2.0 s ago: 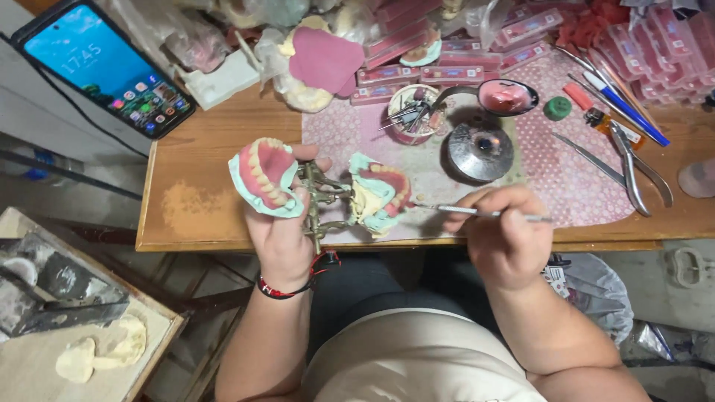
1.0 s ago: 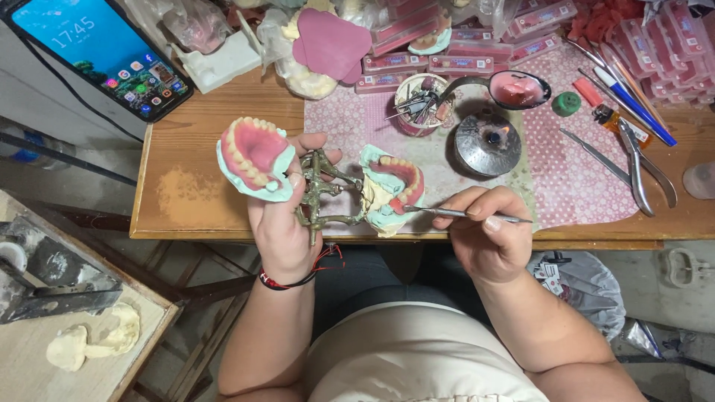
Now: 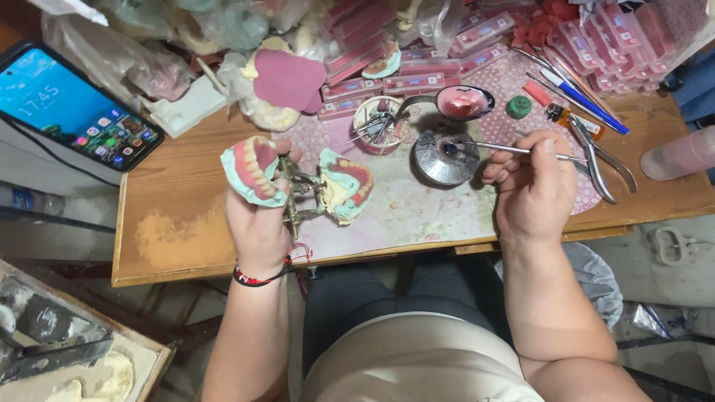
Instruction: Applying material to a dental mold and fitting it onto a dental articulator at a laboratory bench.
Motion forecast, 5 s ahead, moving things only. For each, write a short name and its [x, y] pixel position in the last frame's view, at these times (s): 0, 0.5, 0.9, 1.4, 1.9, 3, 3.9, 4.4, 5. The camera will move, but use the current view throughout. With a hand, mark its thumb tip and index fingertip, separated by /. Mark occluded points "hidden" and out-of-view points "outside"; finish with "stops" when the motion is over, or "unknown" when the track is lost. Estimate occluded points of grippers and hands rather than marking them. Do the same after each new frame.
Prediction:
metal wax spatula: [521, 151] [543, 142] [551, 120] [569, 120] [511, 169] [521, 172] stops
left hand: [287, 178]/[282, 146] [286, 173]/[269, 145] [287, 173]/[272, 146] [286, 174]/[267, 145] [284, 172]/[266, 145] [284, 172]/[275, 151] [279, 175]/[268, 148] stops
right hand: [548, 141]/[523, 144] [567, 132]/[540, 137] [568, 113]/[557, 113] [595, 115]/[571, 115] [528, 176]/[523, 165] [427, 187]/[467, 132] [429, 202]/[436, 197] [393, 204]/[390, 198] [346, 204]/[344, 199]

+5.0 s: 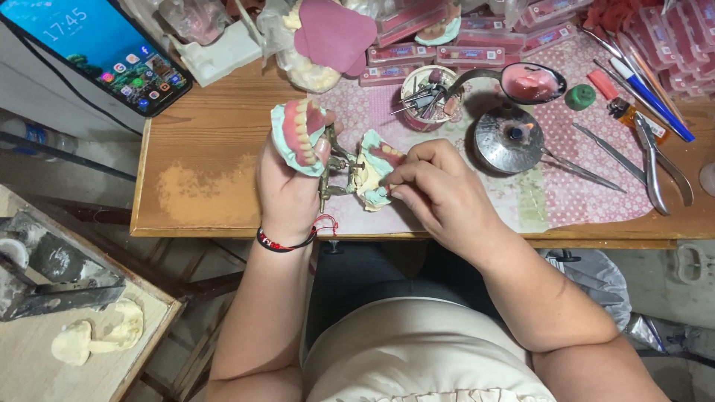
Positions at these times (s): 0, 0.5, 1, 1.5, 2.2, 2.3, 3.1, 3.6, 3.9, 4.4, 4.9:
left hand: [320, 141]/[313, 114] [324, 142]/[318, 116] [322, 141]/[314, 113] [324, 143]/[314, 111] [323, 141]/[313, 110] [323, 141]/[316, 111] [325, 141]/[317, 113] [328, 144]/[324, 118] [331, 144]/[328, 119] [332, 142]/[331, 123] [333, 142]/[333, 123]
right hand: [389, 182]/[388, 177] [386, 185]/[385, 177] [387, 188]/[387, 176] [484, 165]/[473, 137] [577, 117]/[573, 79] [576, 117]/[572, 77] [583, 107]/[594, 66] [428, 199]/[432, 177] [393, 205]/[391, 193] stops

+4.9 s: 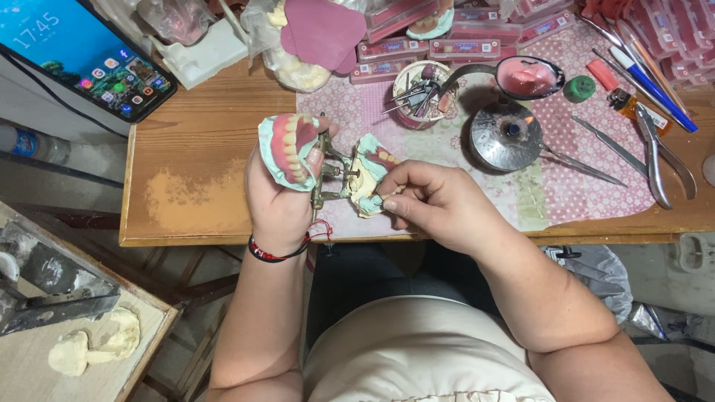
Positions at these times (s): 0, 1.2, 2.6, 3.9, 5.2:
dental articulator with denture molds: [326, 168] [327, 167] [349, 183] [401, 205] [399, 205]
left hand: [321, 145]/[320, 125] [319, 147]/[318, 126] [339, 152]/[337, 120] [354, 177]/[389, 148] [380, 209]/[388, 166]
right hand: [384, 202]/[379, 194] [385, 203]/[381, 195] [390, 267]/[410, 139] [392, 266]/[409, 143] [395, 264]/[405, 148]

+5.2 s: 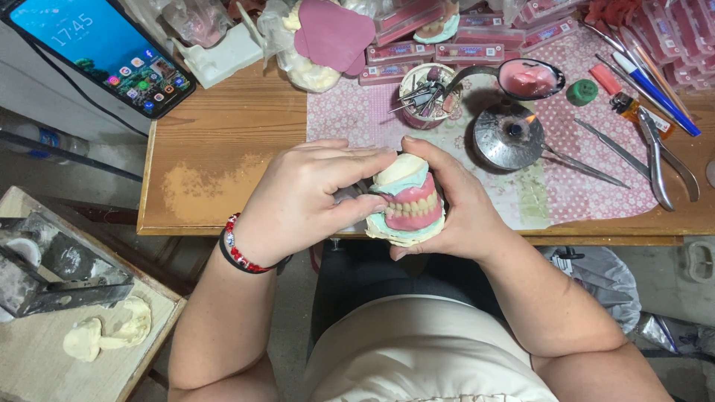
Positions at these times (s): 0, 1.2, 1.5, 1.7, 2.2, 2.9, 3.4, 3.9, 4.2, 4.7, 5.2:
dental articulator with denture molds: [404, 199] [404, 199] [404, 199] [404, 200] [416, 201] [408, 199] [407, 171] [407, 169] [403, 163] [398, 157] [412, 159]
metal wax spatula: [581, 166] [581, 166] [581, 166] [581, 166] [581, 166] [581, 166] [579, 163] [630, 142] [619, 162] [604, 146] [593, 151]
left hand: [385, 201]/[394, 160] [386, 199]/[393, 161] [386, 199]/[394, 161] [387, 200]/[393, 162] [380, 268]/[402, 157] [376, 222]/[401, 183] [388, 201]/[393, 150] [396, 199]/[390, 150] [401, 211]/[383, 149] [395, 208]/[374, 151] [417, 213]/[391, 171]
right hand: [400, 257]/[411, 145] [398, 258]/[410, 146] [399, 258]/[411, 147] [398, 259]/[410, 147] [417, 262]/[418, 141] [408, 229]/[414, 140] [576, 160]/[594, 164] [600, 171]/[617, 148] [592, 157]/[587, 139] [611, 143]/[584, 135] [593, 149]/[570, 139]

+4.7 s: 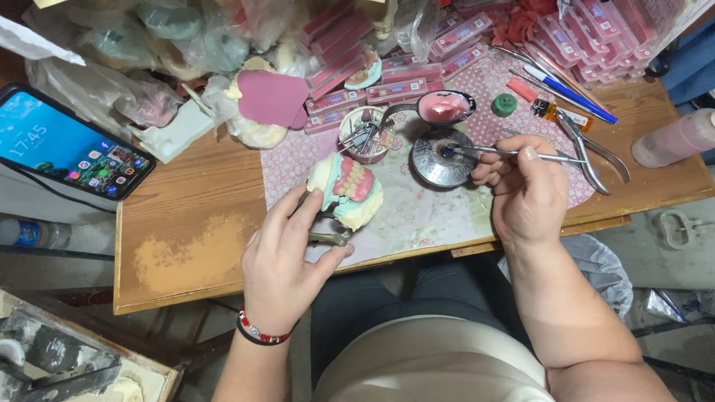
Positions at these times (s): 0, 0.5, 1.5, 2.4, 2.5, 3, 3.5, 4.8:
dental articulator with denture molds: [341, 197] [354, 196] [354, 198] [355, 198] [354, 199] [354, 198] [355, 205] [358, 204]
metal wax spatula: [518, 153] [510, 159] [516, 129] [514, 133] [519, 138] [496, 149] [456, 182] [429, 241]
left hand: [349, 242]/[317, 195] [370, 243]/[335, 211] [373, 245]/[331, 241] [373, 245]/[331, 242] [373, 245]/[331, 242] [372, 247]/[333, 242] [372, 256]/[333, 247] [372, 255]/[333, 245]
right hand: [524, 149]/[503, 145] [510, 157]/[492, 151] [521, 124]/[509, 121] [522, 130]/[506, 126] [524, 134]/[506, 132] [506, 147]/[492, 144] [475, 180]/[456, 176] [432, 247]/[420, 237]

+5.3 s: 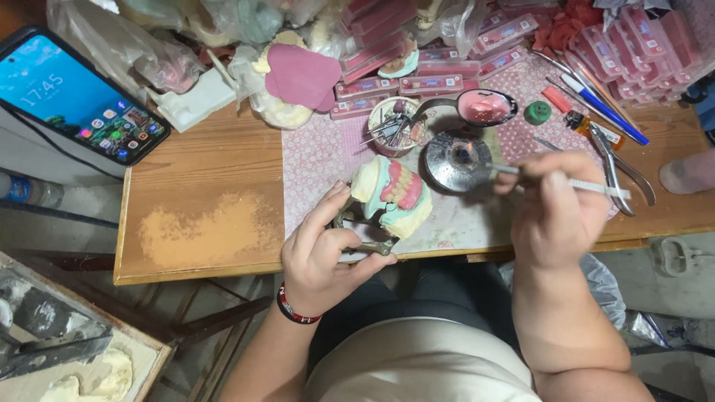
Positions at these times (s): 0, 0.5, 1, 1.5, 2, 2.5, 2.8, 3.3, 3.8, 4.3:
metal wax spatula: [553, 180] [537, 159] [536, 159] [536, 159] [537, 160] [536, 160] [529, 173] [475, 212] [478, 232] [471, 201]
right hand: [549, 171]/[533, 171] [545, 149]/[534, 152] [545, 150]/[532, 152] [545, 149]/[531, 152] [546, 150]/[532, 151] [546, 150]/[533, 153] [544, 165]/[528, 166] [487, 217]/[471, 208] [478, 238]/[461, 228] [487, 199]/[470, 198]

